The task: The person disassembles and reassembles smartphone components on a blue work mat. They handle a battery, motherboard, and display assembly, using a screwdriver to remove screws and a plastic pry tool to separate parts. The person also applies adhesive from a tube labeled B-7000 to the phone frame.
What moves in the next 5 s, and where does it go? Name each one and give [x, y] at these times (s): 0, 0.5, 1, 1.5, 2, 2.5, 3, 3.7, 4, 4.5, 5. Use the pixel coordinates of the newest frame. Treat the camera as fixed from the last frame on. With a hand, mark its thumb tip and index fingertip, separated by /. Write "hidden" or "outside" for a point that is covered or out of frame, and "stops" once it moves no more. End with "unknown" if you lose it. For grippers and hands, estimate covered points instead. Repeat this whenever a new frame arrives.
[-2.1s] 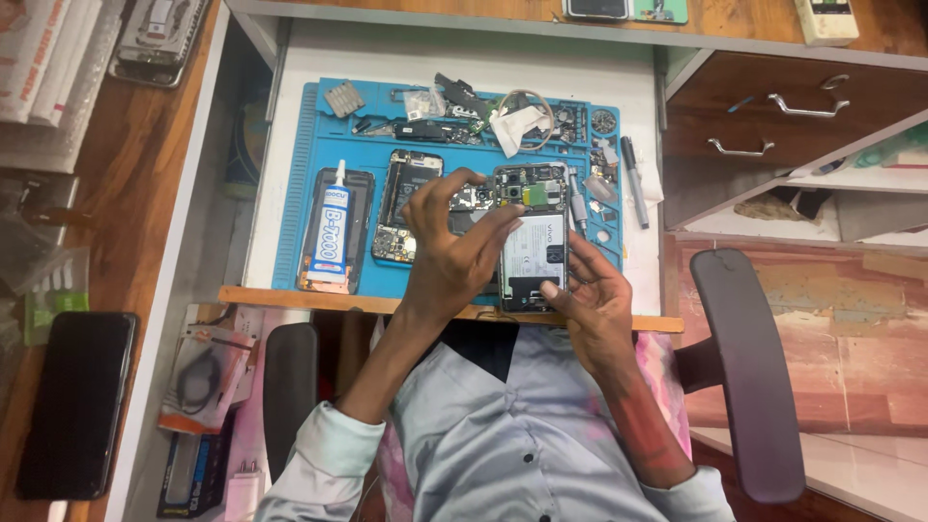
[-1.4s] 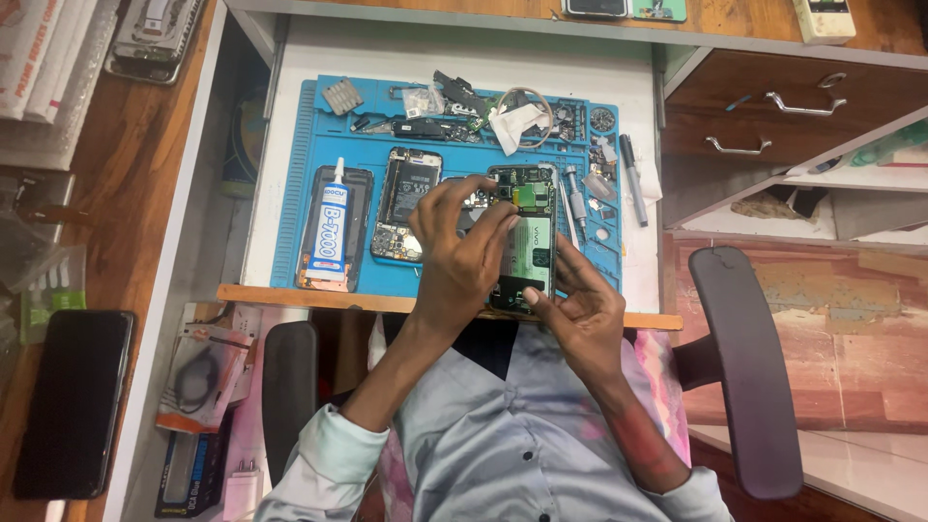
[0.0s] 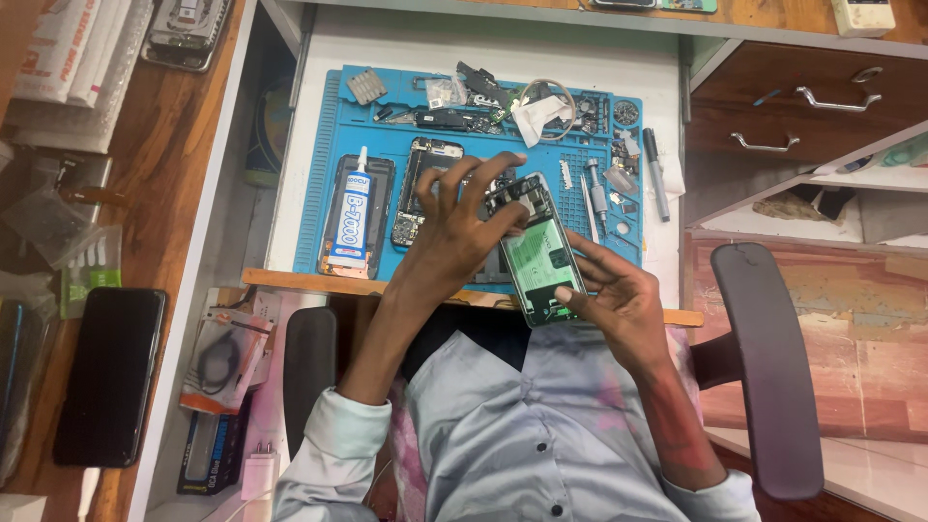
opened phone body with white battery: [538, 249] [547, 235] [544, 232] [538, 235] [532, 238] [540, 236] [549, 229] [513, 235] [505, 231] [510, 234] [515, 237]
left hand: [519, 230]/[516, 222] [520, 220]/[516, 204] [519, 216]/[523, 202] [521, 214]/[517, 202] [503, 213]/[516, 200] [516, 214]/[515, 207] [521, 211]/[524, 193] [454, 197]/[536, 177] [447, 195]/[523, 172] [458, 200]/[531, 182] [464, 201]/[537, 187]
right hand: [559, 297]/[567, 235] [566, 286]/[581, 223] [556, 285]/[579, 222] [551, 285]/[570, 223] [546, 290]/[561, 227] [554, 285]/[572, 224] [565, 282]/[584, 219] [527, 277]/[547, 216] [520, 284]/[532, 254] [526, 281]/[533, 258] [536, 282]/[532, 266]

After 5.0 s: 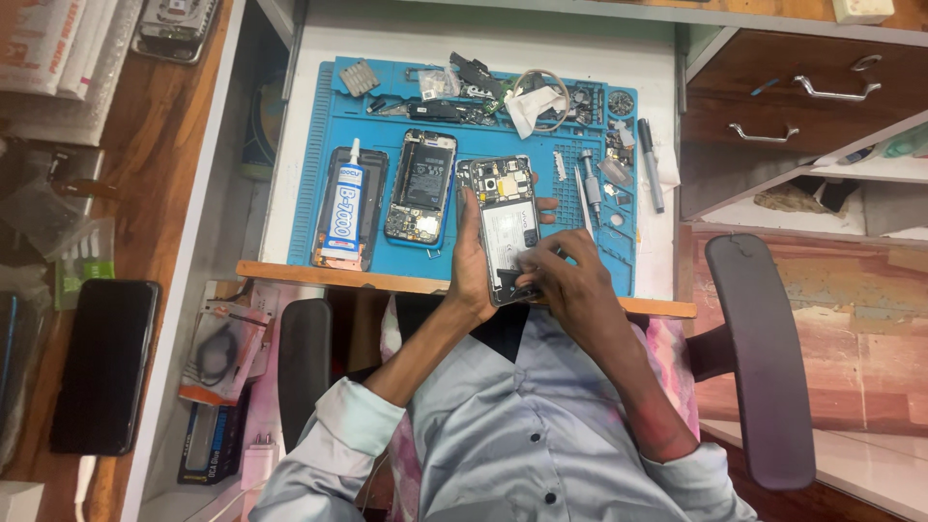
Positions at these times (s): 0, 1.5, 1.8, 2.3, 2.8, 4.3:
opened phone body with white battery: [509, 229] [516, 234] [518, 236] [516, 234] [522, 236] [550, 215]
replacement display assembly: outside outside outside outside outside [707, 183]
left hand: [457, 192]/[531, 179] [492, 204]/[522, 214] [498, 208]/[518, 203] [496, 202]/[519, 201] [503, 195]/[526, 197] [584, 242]/[556, 171]
right hand: [529, 274]/[525, 257] [545, 251]/[544, 242] [534, 281]/[558, 208] [546, 233]/[548, 185] [607, 8]/outside [752, 267]/[747, 261]

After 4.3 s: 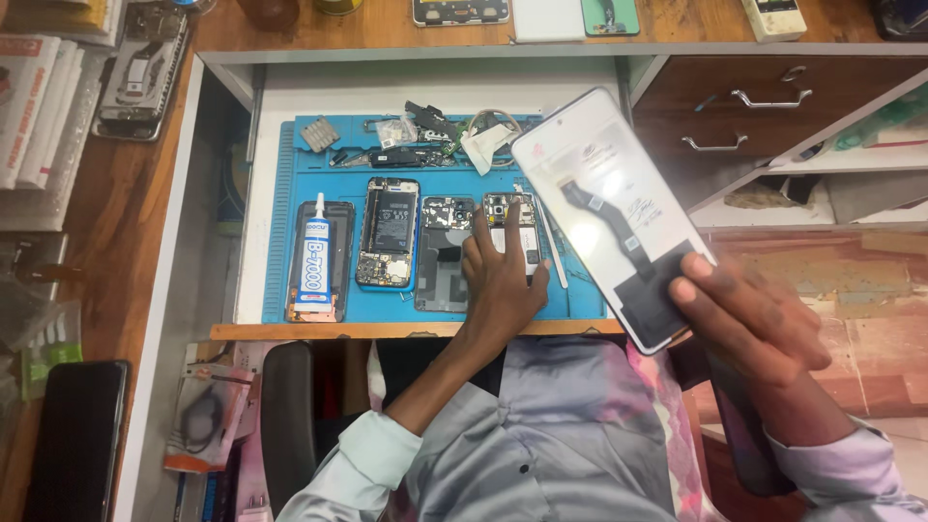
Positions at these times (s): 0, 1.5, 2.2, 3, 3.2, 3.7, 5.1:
replacement display assembly: [616, 220] [581, 322] [573, 324] [557, 347] [556, 346] [530, 324] [500, 285]
left hand: [545, 266]/[509, 202] [586, 364]/[571, 353] [576, 416]/[562, 348] [524, 361]/[537, 303] [542, 373]/[542, 295] [538, 331]/[527, 285] [505, 291]/[510, 269]
right hand: [688, 283]/[681, 279] [673, 383]/[652, 382] [671, 381]/[657, 388] [641, 356]/[636, 333] [599, 339]/[607, 315] [566, 221]/[549, 241] [545, 257]/[522, 243]

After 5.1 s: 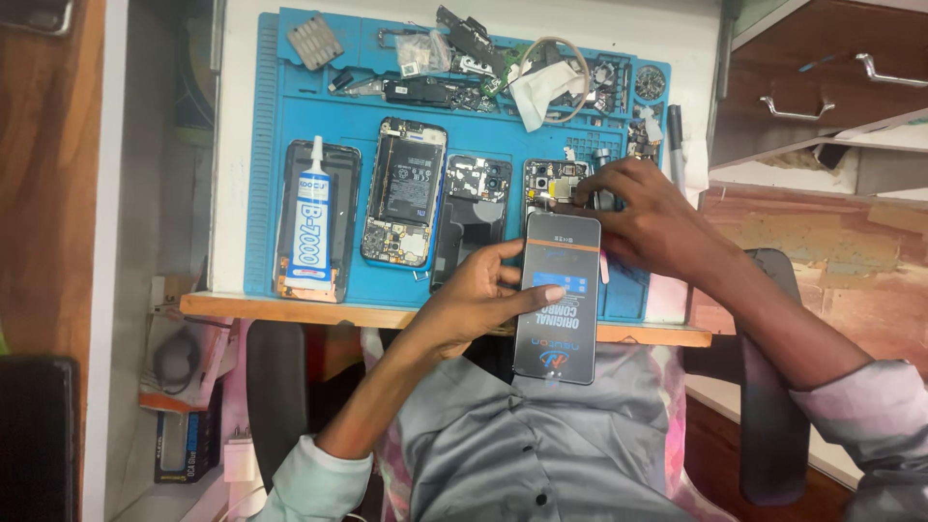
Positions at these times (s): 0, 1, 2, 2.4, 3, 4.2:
replacement display assembly: [558, 299] [565, 288] [567, 286] [566, 286] [568, 283] [561, 283]
right hand: [600, 240]/[576, 220] [580, 215]/[555, 198] [578, 218]/[550, 197] [576, 217]/[553, 198] [593, 204]/[555, 195] [605, 200]/[565, 208]

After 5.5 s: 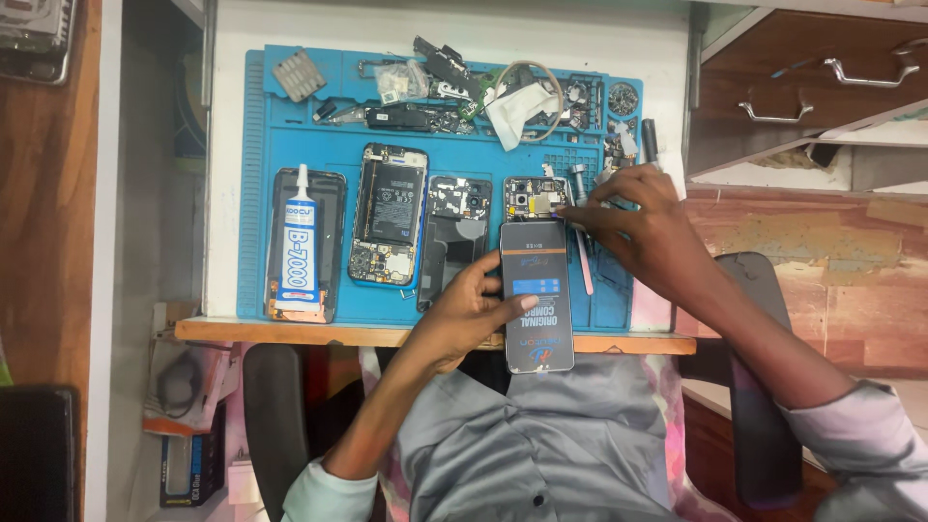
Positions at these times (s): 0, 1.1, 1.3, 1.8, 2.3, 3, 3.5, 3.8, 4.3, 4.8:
replacement display assembly: [536, 297] [531, 295] [531, 292] [529, 288] [526, 285] stops
left hand: [534, 303]/[526, 253] [525, 305]/[521, 254] [523, 302]/[518, 253] [521, 296]/[515, 247] [517, 292]/[513, 244] [515, 291]/[510, 243] [514, 289]/[510, 241] [515, 288]/[508, 242] [517, 289]/[508, 239] [529, 288]/[498, 223]
right hand: [596, 231]/[565, 213] [597, 238]/[563, 218] [599, 239]/[568, 221] [600, 233]/[570, 218] [588, 246]/[562, 219] [575, 244]/[550, 221] [588, 229]/[559, 210] [582, 242]/[552, 218] [584, 234]/[567, 224] [571, 263]/[586, 186]

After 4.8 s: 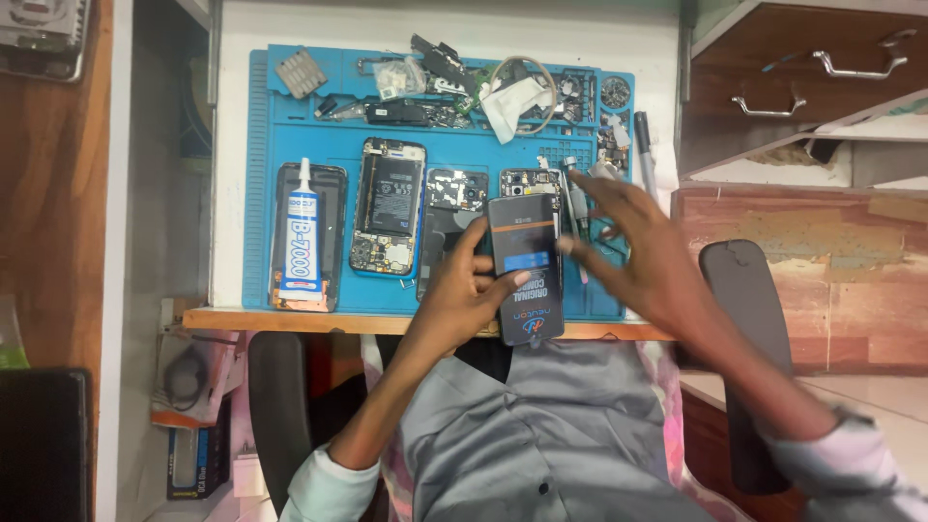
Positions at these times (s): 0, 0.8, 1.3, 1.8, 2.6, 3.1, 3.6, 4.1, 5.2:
replacement display assembly: [525, 270] [561, 242] [546, 236] [552, 234] [556, 231] [556, 231] [555, 231] [556, 230] [536, 235]
left hand: [524, 278]/[493, 217] [490, 234]/[493, 202] [509, 262]/[508, 237] [506, 265]/[514, 235] [503, 263]/[514, 237] [504, 265]/[516, 236] [505, 264]/[515, 235] [506, 265]/[516, 235] [496, 249]/[496, 215]
right hand: [565, 252]/[577, 177] [525, 273]/[539, 191] [510, 261]/[514, 213] [510, 266]/[513, 207] [515, 285]/[511, 210] [513, 282]/[510, 211] [516, 284]/[511, 211] [518, 281]/[513, 208] [505, 279]/[503, 183]

